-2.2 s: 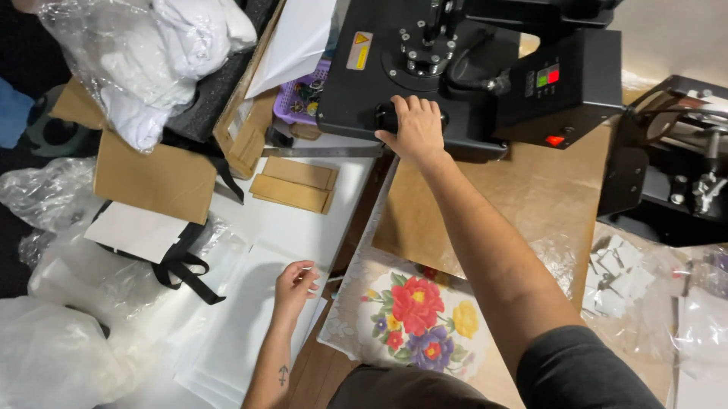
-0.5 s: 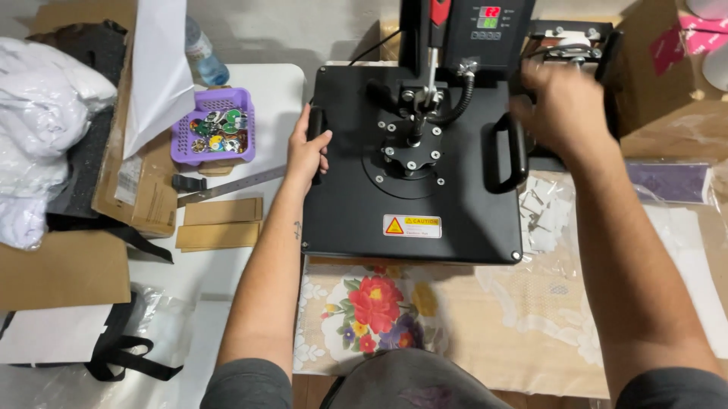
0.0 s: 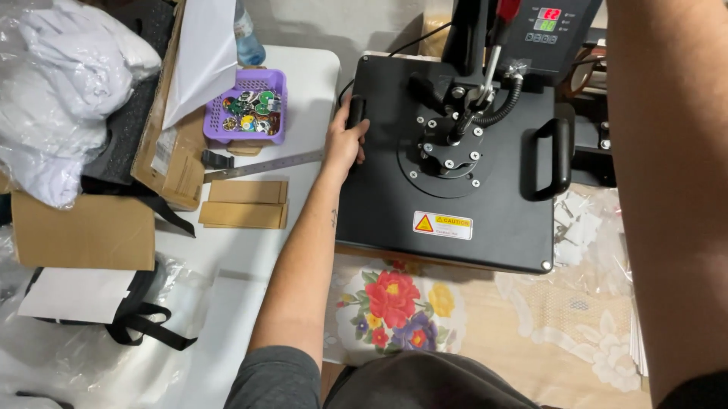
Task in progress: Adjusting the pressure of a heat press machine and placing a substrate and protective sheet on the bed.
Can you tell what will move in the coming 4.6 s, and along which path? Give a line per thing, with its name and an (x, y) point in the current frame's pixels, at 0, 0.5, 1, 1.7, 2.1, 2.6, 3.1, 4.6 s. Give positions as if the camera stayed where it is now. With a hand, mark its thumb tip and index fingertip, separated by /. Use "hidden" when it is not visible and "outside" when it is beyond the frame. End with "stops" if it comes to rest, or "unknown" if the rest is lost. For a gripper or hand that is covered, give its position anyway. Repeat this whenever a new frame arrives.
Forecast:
heat press lever with red grip: (512, 16) (535, 29) (473, 215) (463, 225) (464, 224) (467, 224) (465, 224) (476, 232)

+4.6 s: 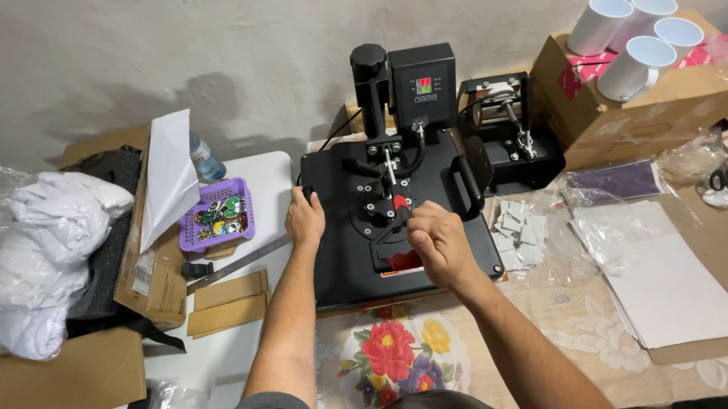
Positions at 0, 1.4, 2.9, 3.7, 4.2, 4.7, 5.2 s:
right hand: (414, 229)/(423, 252) (373, 235)/(394, 200) (370, 235)/(396, 184) (364, 245)/(379, 197) (368, 231)/(386, 193) (367, 234)/(382, 196) (365, 239)/(376, 201)

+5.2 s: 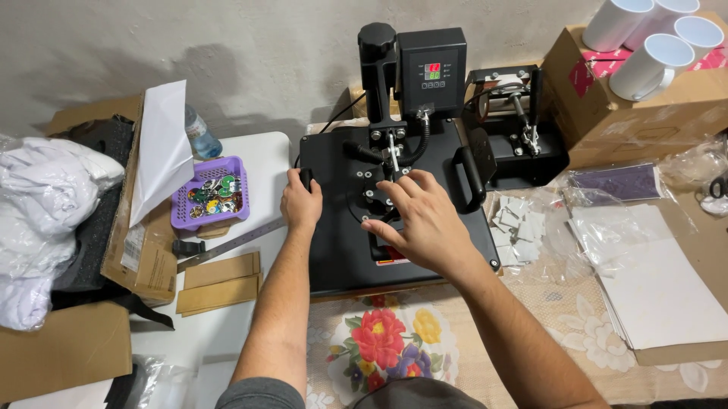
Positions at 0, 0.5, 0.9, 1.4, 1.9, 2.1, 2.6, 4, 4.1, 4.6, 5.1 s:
right hand: (366, 224)/(380, 186) (371, 218)/(388, 183) (384, 204)/(404, 183) (385, 205)/(398, 183) (376, 212)/(384, 183) (374, 215)/(381, 189) (377, 212)/(393, 183) (378, 209)/(390, 181) (376, 211)/(387, 183) (375, 212)/(383, 188) (385, 204)/(404, 181)

